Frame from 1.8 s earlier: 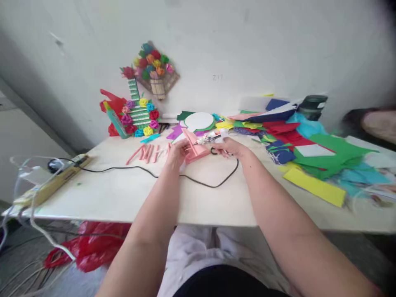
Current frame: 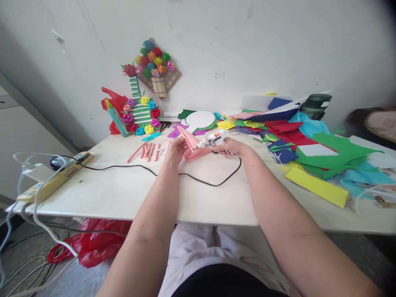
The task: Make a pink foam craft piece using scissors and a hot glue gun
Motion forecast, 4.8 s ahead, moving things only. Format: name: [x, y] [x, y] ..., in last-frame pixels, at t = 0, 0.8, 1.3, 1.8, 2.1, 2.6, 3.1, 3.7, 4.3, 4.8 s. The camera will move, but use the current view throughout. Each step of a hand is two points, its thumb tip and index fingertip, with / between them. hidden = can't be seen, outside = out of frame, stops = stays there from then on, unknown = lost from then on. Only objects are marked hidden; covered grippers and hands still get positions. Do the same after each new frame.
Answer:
pleated pink foam piece: [192, 148] [194, 147] [196, 147] [196, 146] [197, 146] [198, 147] stops
white hot glue gun: [213, 140] [216, 136] [215, 135] [215, 136] [215, 135] [216, 134] [215, 133] stops
left hand: [183, 139]/[184, 138] [185, 140]/[186, 138] [188, 141]/[188, 139] [188, 141]/[189, 139] [189, 142]/[190, 140] [191, 143]/[191, 140] [191, 144]/[192, 141] [193, 145]/[194, 142] stops
right hand: [211, 149]/[218, 151] [213, 145]/[219, 147] [211, 144]/[218, 148] [210, 144]/[218, 148] [210, 144]/[217, 147] [210, 143]/[216, 145] [210, 142]/[217, 145] [209, 141]/[215, 143] [209, 139]/[217, 142] [209, 138]/[217, 142]

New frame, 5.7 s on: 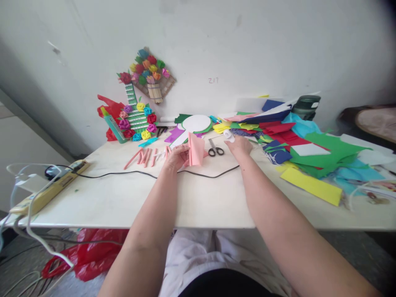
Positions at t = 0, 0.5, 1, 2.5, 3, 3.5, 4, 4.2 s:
pleated pink foam piece: [196, 152] [195, 151] [193, 150] [188, 148] [192, 149] stops
white hot glue gun: [228, 136] [228, 142] [225, 141] [227, 145] stops
left hand: [189, 149]/[189, 148] [189, 148]/[188, 146] [187, 146]/[186, 145] [183, 144]/[182, 143] [188, 144]/[187, 144] [187, 141]/[188, 142] [184, 141]/[185, 142] [181, 142]/[180, 142]
right hand: [226, 142]/[232, 141] [228, 148]/[233, 146] [227, 141]/[231, 138] [189, 148]/[191, 147] [194, 142]/[196, 145] stops

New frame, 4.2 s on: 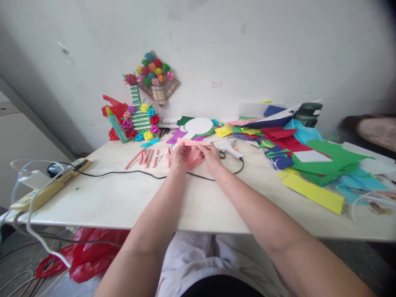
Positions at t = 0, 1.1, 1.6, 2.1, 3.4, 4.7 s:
left hand: [183, 144]/[183, 144] [190, 142]/[191, 144] [186, 144]/[186, 145] [184, 145]/[183, 146] [189, 145]/[188, 147] [181, 143]/[181, 146]

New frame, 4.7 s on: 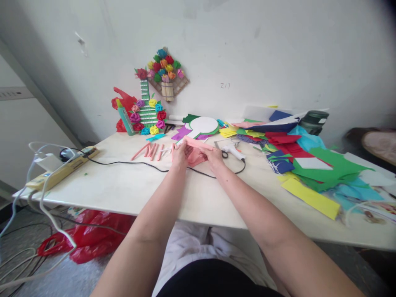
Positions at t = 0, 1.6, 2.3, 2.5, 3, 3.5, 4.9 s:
left hand: [186, 139]/[186, 142] [195, 141]/[191, 147] [201, 146]/[195, 149] [202, 148]/[196, 150] [202, 152]/[196, 152] [202, 151]/[196, 151] [195, 143]/[193, 146]

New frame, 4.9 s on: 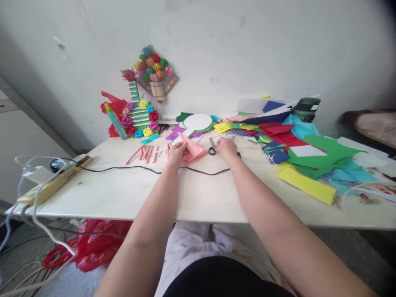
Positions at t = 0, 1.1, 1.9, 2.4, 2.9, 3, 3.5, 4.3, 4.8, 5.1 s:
black-handled scissors: [213, 148] [211, 151] [192, 152] stops
left hand: [188, 142]/[187, 145] [182, 141]/[182, 142] [179, 141]/[178, 143] [176, 140]/[176, 142] [177, 140]/[178, 143] stops
right hand: [219, 145]/[217, 145] [214, 153]/[215, 149] [206, 150]/[207, 153] [206, 157]/[208, 160] [203, 154]/[208, 158] [203, 155]/[208, 158] [201, 154]/[206, 157] stops

